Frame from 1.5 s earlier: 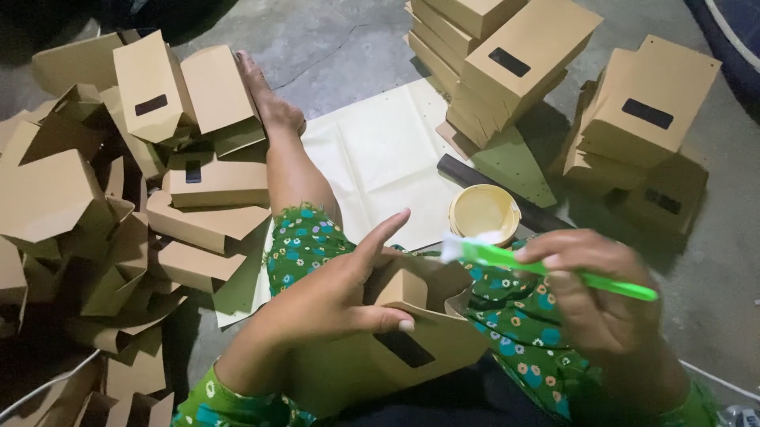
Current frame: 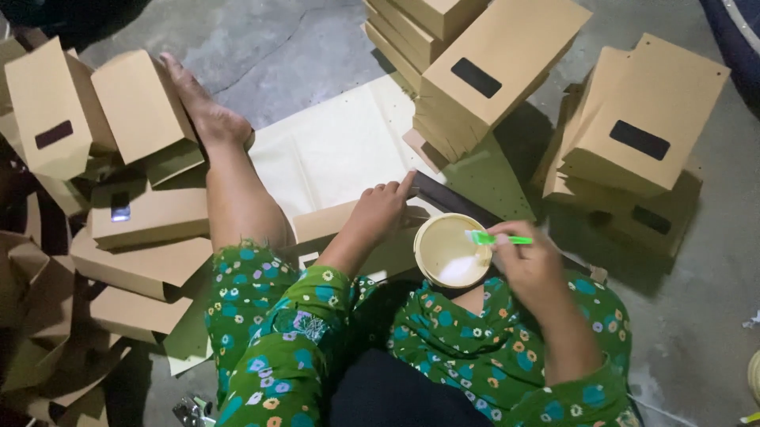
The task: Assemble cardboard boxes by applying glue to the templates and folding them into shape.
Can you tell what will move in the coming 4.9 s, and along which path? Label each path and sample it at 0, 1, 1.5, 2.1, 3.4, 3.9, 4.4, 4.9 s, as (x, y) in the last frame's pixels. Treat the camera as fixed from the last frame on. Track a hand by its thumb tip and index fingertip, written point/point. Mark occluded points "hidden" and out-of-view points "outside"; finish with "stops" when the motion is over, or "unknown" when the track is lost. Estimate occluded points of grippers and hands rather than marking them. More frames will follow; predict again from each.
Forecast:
green glue brush: (505, 240) (495, 235) (509, 232) (499, 253) outside outside outside outside
brown cardboard window box: (356, 241) (360, 224) stops
brown cardboard window box: (151, 212) (163, 210) (104, 213) (241, 329) (260, 320) (281, 321) (288, 321) (300, 333)
left hand: (408, 225)/(413, 174) (112, 226)/(96, 232) (64, 226)/(65, 227) (297, 386)/(309, 375) (305, 392)/(295, 407) (358, 405)/(315, 412) outside outside
right hand: (501, 239)/(493, 235) (490, 243)/(487, 231) (522, 229)/(515, 222) (530, 260)/(521, 254) outside outside outside outside

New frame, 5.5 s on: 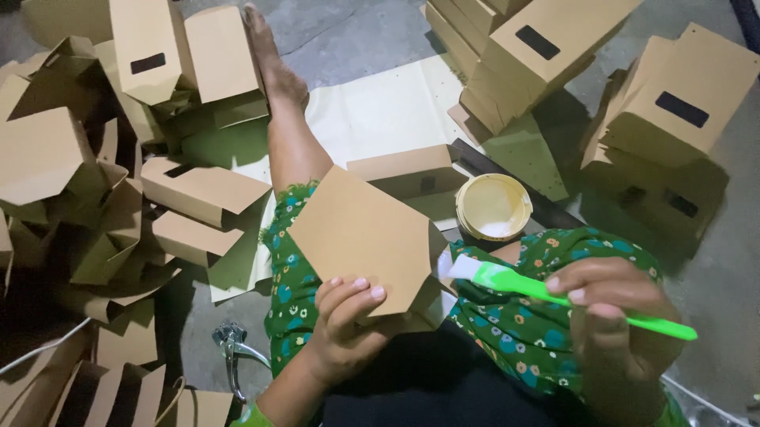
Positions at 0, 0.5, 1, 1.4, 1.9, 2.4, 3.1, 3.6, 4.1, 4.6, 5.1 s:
green glue brush: (568, 298) (531, 291) (585, 293) (578, 263) (543, 304) (509, 314) (462, 319) (464, 306) (440, 293) (418, 309) (577, 249)
brown cardboard window box: (368, 247) (366, 240) (360, 248) (356, 244) (339, 240) (342, 238) (341, 237) (337, 239) (338, 236) (341, 233) (350, 252)
left hand: (404, 321)/(402, 321) (402, 328)/(402, 329) (402, 322)/(372, 313) (400, 318)/(373, 311) (401, 310)/(393, 307) (397, 312)/(396, 313) (386, 300)/(393, 291) (389, 300)/(395, 292) (388, 302)/(396, 289) (393, 303)/(401, 290) (359, 292)/(341, 261)
right hand: (603, 313)/(580, 303) (530, 299)/(517, 295) (618, 290)/(592, 294) (642, 251)/(613, 260) (554, 294)/(535, 306) (510, 317)/(501, 323) (462, 321)/(456, 324) (459, 309)/(457, 313) (424, 298)/(422, 295) (400, 316)/(404, 314) (637, 281)/(600, 253)

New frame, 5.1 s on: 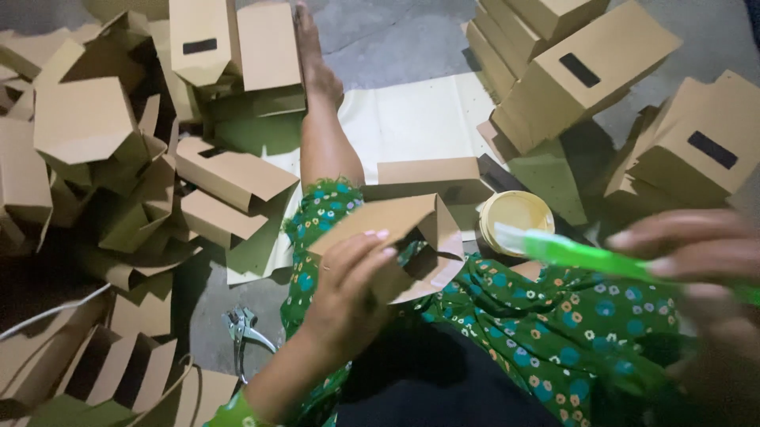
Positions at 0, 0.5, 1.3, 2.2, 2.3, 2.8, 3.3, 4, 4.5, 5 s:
green glue brush: (617, 266) (574, 307) (583, 243) (589, 256) (539, 266) (575, 223) (541, 277) (526, 338) (523, 343) (540, 340)
brown cardboard window box: (389, 246) (461, 298) (481, 296) (442, 299) (440, 299) (427, 312) (427, 304) (405, 313) (402, 311) (397, 306)
left hand: (390, 286)/(384, 251) (428, 339)/(432, 262) (472, 300)/(472, 237) (463, 283)/(464, 184) (459, 282)/(460, 183) (444, 299)/(454, 200) (442, 295)/(442, 195) (391, 302)/(391, 202) (382, 304)/(383, 200) (371, 300)/(367, 194)
right hand: (676, 302)/(643, 271) (605, 327)/(550, 312) (604, 257)/(580, 244) (603, 276)/(582, 258) (552, 285)/(534, 269) (608, 212)/(587, 214) (545, 295)/(536, 277) (537, 362)/(517, 344) (523, 388)/(520, 362) (536, 358)/(543, 349)

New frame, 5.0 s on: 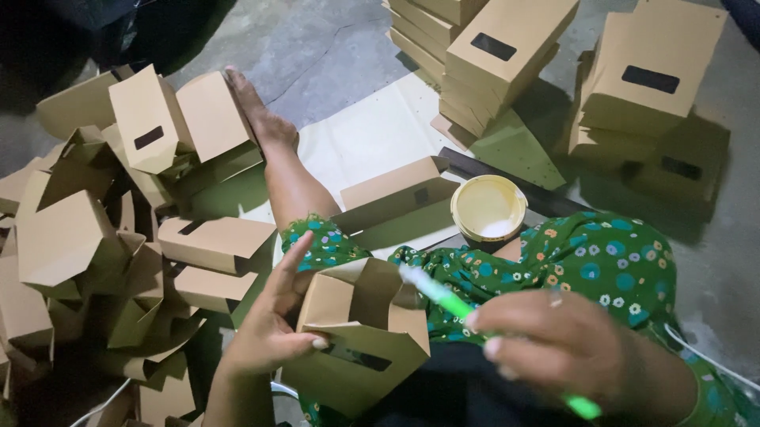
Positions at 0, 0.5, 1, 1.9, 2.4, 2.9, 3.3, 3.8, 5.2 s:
green glue brush: (493, 336) (469, 248) (443, 320) (562, 201) (553, 158) (543, 157) (542, 161) (523, 166) (511, 194)
brown cardboard window box: (359, 337) (334, 319) (337, 319) (319, 235) (357, 148) (382, 155) (390, 160) (361, 136) (361, 136)
brown cardboard window box: (215, 242) (215, 242) (215, 242) (215, 242) (215, 242) (215, 242) (215, 242) (215, 242) (217, 272)
left hand: (330, 339)/(308, 235) (296, 334)/(265, 229) (302, 329)/(271, 228) (307, 244)/(245, 161) (408, 136)/(415, 90) (411, 165)/(404, 128) (397, 148)/(393, 122) (268, 260)/(251, 232) (266, 252)/(259, 243)
right hand: (495, 354)/(496, 345) (508, 236)/(493, 240) (465, 343)/(445, 337) (571, 213)/(572, 218) (579, 156)/(573, 155) (571, 150)/(565, 150) (570, 154)/(563, 153) (547, 160)/(544, 158) (545, 183)/(531, 183)

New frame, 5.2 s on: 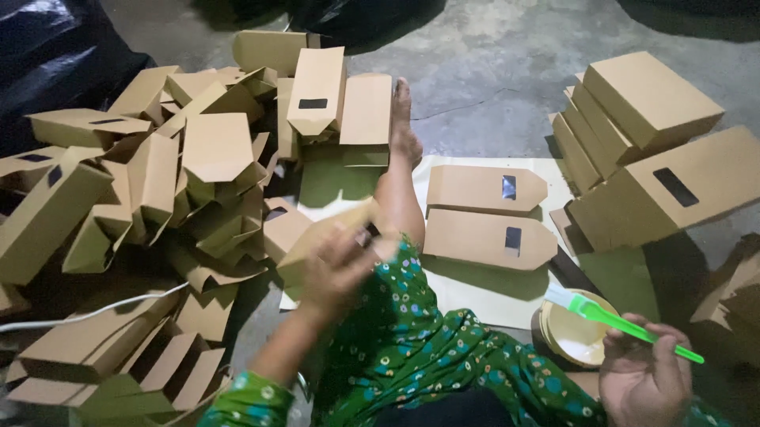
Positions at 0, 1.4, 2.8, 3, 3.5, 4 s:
green glue brush: (623, 326) outside outside outside outside outside
brown cardboard window box: (332, 247) (452, 291) (451, 297) (450, 303) (452, 307) (461, 329)
left hand: (374, 251)/(380, 243) (487, 358)/(489, 364) (471, 391)/(478, 385) (471, 388)/(474, 383) (472, 383)/(474, 387) (465, 393)/(451, 383)
right hand: (670, 338)/(652, 329) outside outside outside outside outside

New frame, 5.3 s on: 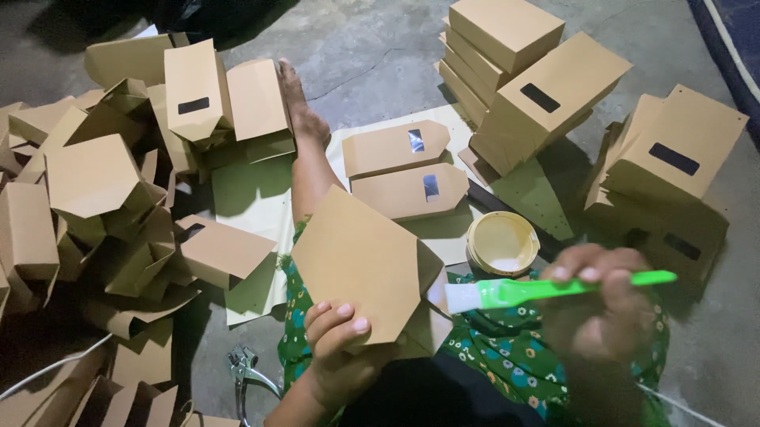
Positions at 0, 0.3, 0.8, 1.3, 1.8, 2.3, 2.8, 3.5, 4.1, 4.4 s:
green glue brush: (558, 287) (544, 283) (506, 315) (514, 289) (479, 338) (488, 322) (472, 322) (477, 324) (576, 279) (574, 316)
brown cardboard window box: (366, 268) (364, 268) (345, 258) (350, 264) (347, 258) (343, 256) (341, 253) (348, 251) (347, 283) (382, 322)
left hand: (401, 337)/(359, 332) (401, 337)/(358, 330) (389, 340)/(390, 342) (397, 342)/(390, 339) (387, 322)/(395, 309) (381, 322)/(391, 305) (388, 314)/(396, 304) (398, 320)/(409, 307) (342, 316)/(354, 282) (349, 375)/(362, 293)
right hand: (619, 280)/(594, 288) (597, 273)/(572, 278) (510, 325)/(498, 318) (515, 289)/(499, 289) (489, 339)/(475, 340) (506, 318)/(491, 323) (478, 322)/(471, 327) (482, 329)/(469, 332) (610, 305)/(578, 275) (593, 332)/(559, 317)

